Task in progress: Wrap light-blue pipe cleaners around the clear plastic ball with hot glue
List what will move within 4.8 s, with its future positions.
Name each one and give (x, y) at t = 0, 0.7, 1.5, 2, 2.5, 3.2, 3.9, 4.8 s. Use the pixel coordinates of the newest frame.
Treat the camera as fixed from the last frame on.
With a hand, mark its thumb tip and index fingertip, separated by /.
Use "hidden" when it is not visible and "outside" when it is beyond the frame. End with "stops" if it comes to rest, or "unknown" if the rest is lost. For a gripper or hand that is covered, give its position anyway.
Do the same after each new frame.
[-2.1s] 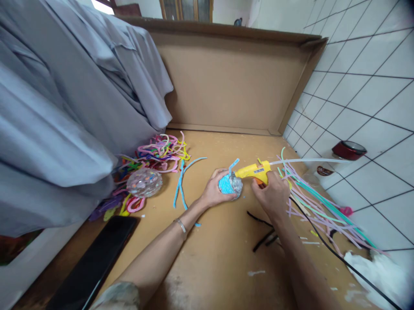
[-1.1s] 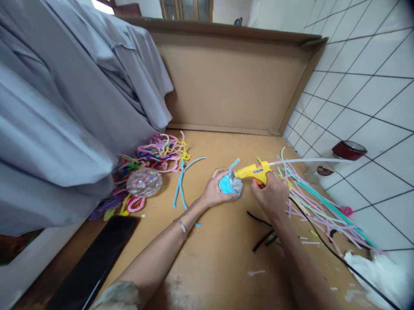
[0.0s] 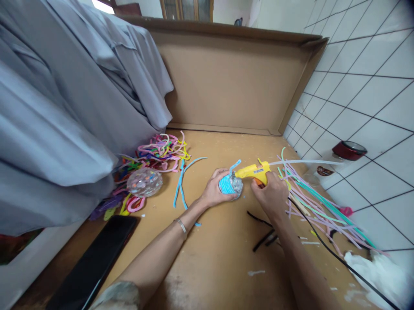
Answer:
yellow hot glue gun: (256, 171) (257, 172) (256, 172) (256, 172) (257, 172) (258, 172) (266, 178) (270, 182)
right hand: (257, 179)/(260, 181) (258, 179)/(261, 180) (257, 180)/(260, 181) (257, 179)/(261, 181) (257, 179)/(261, 181) (256, 179)/(261, 181) (266, 178)/(272, 176) (241, 185)/(238, 186)

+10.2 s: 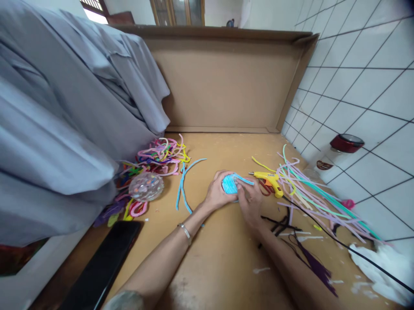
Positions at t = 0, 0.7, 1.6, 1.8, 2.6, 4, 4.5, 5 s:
yellow hot glue gun: (270, 179) (270, 179) (269, 177) (268, 177) (259, 169) (258, 171) (258, 173) (268, 171)
right hand: (241, 186)/(235, 181) (236, 189)/(230, 182) (262, 180)/(276, 183) (264, 181)/(277, 183) (257, 176)/(266, 176) (256, 178)/(263, 181) (255, 180)/(262, 185) (266, 176)/(274, 179)

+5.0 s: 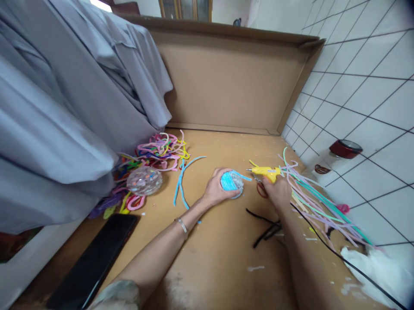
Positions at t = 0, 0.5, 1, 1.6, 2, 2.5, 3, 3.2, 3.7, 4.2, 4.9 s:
yellow hot glue gun: (267, 172) (268, 178) stops
right hand: (265, 177)/(272, 181) (266, 180)/(275, 183) (240, 190)/(237, 189) (238, 189)/(231, 183) (237, 189)/(231, 183) (237, 188)/(231, 181) (236, 188)/(229, 182) (236, 188)/(230, 181) (235, 190)/(229, 181) (237, 190)/(229, 183) (237, 190)/(229, 179)

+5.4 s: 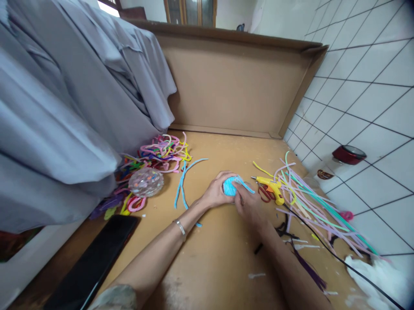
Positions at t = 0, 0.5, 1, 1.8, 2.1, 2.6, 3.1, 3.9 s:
left hand: (237, 198)/(238, 177) (237, 198)/(238, 177) (233, 193)/(238, 177) (233, 188)/(238, 177) stops

